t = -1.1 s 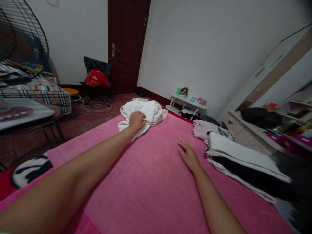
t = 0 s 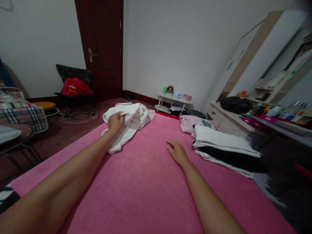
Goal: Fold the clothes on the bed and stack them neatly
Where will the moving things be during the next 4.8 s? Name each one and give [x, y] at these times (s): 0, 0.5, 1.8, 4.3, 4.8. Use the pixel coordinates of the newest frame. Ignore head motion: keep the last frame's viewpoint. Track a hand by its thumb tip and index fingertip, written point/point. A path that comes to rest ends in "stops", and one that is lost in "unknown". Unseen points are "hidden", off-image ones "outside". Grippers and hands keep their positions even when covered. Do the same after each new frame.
white blouse with pearl buttons: [131, 119] [151, 146] [164, 155] [153, 133] [155, 140]
left hand: [125, 115]/[127, 113] [184, 203]/[190, 200] [143, 130]/[145, 124] [141, 86]/[139, 79] [140, 142]/[142, 139]

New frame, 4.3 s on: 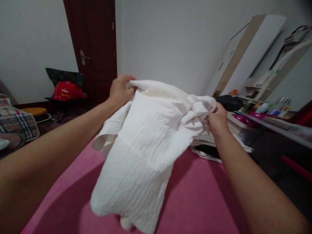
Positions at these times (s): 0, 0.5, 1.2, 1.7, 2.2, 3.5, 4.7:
white blouse with pearl buttons: [149, 136] [151, 144] [153, 151] [150, 173] [148, 167] [152, 164] [146, 176]
left hand: [135, 91]/[134, 85] [136, 147]/[139, 144] [121, 157]/[124, 159] [108, 199]/[116, 188] [136, 128]/[135, 119] [137, 117]/[137, 119] [136, 140]/[136, 140]
right hand: [201, 109]/[205, 105] [166, 190]/[151, 166] [195, 169]/[188, 174] [189, 202]/[178, 190] [173, 139]/[176, 131] [179, 130]/[177, 128] [160, 143]/[161, 138]

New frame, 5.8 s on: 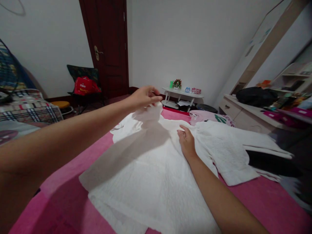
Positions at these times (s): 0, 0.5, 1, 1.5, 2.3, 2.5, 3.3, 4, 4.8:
white blouse with pearl buttons: [158, 169] [160, 171] [167, 164] [173, 166] [168, 154] [168, 156] [167, 158] [167, 160] [170, 162]
left hand: [160, 99]/[158, 97] [120, 158]/[117, 149] [138, 170]/[135, 169] [176, 145]/[174, 148] [153, 130]/[156, 124] [159, 132]/[158, 125] [165, 132]/[161, 136] [172, 131]/[171, 126] [172, 135]/[169, 119]
right hand: [179, 131]/[179, 126] [167, 139]/[177, 128] [183, 117]/[182, 113] [180, 125]/[178, 122] [170, 129]/[168, 126] [170, 129]/[168, 127] [170, 130]/[168, 127] [177, 129]/[174, 126] [188, 122]/[188, 120]

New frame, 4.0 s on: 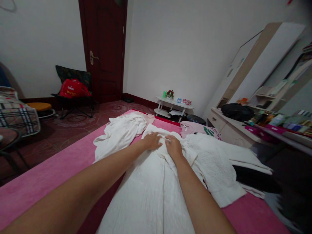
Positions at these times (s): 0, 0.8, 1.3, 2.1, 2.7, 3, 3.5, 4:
white blouse with pearl buttons: [156, 175] [159, 179] [156, 182] [159, 184] [162, 185] [160, 184] [157, 187] [149, 185]
left hand: [162, 143]/[162, 137] [163, 147]/[159, 130] [152, 127]/[151, 125] [160, 142]/[159, 139] [162, 141]/[162, 142] [151, 127]/[152, 123] [156, 147]/[150, 144] [149, 121]/[148, 123]
right hand: [167, 140]/[165, 137] [178, 135]/[179, 132] [154, 164]/[151, 151] [174, 152]/[172, 148] unknown

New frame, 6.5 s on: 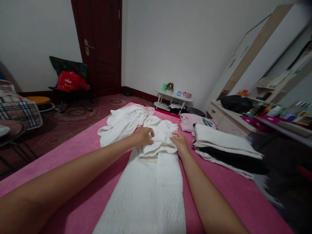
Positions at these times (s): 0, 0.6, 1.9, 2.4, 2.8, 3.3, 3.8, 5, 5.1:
white blouse with pearl buttons: [155, 166] [153, 168] [161, 161] [164, 144] [162, 141] [160, 144] [159, 142] [167, 139] [165, 139]
left hand: [152, 142]/[153, 137] [145, 147]/[155, 147] [148, 145]/[143, 152] [159, 132]/[160, 125] [165, 149]/[168, 143] [157, 133]/[159, 129] [150, 130]/[146, 123] [149, 135]/[149, 134] [155, 136]/[149, 127]
right hand: [171, 137]/[171, 132] [169, 143]/[159, 137] [175, 169]/[171, 171] [175, 132]/[176, 124] [157, 136]/[158, 133] [164, 133]/[167, 130] [171, 133]/[179, 128] [185, 134]/[184, 131] [178, 135]/[183, 131]

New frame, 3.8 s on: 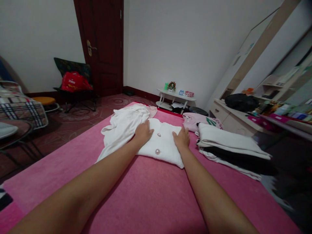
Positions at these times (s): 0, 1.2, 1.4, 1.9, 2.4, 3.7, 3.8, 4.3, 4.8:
white blouse with pearl buttons: [162, 142] [170, 138] [168, 138] [167, 137] [173, 135] [241, 136] stops
left hand: [153, 130]/[149, 122] [152, 135]/[152, 134] [158, 136]/[152, 126] [159, 132]/[162, 127] [151, 125]/[151, 121] [153, 132]/[154, 128] [153, 132]/[155, 130] [153, 132]/[155, 132] [134, 121]/[131, 117]
right hand: [175, 132]/[182, 128] [189, 133]/[188, 131] [182, 135]/[186, 130] [157, 140]/[167, 126] [183, 136]/[179, 125] [222, 129]/[223, 126] [215, 124]/[213, 118] [166, 140]/[168, 134] [169, 142]/[168, 136]

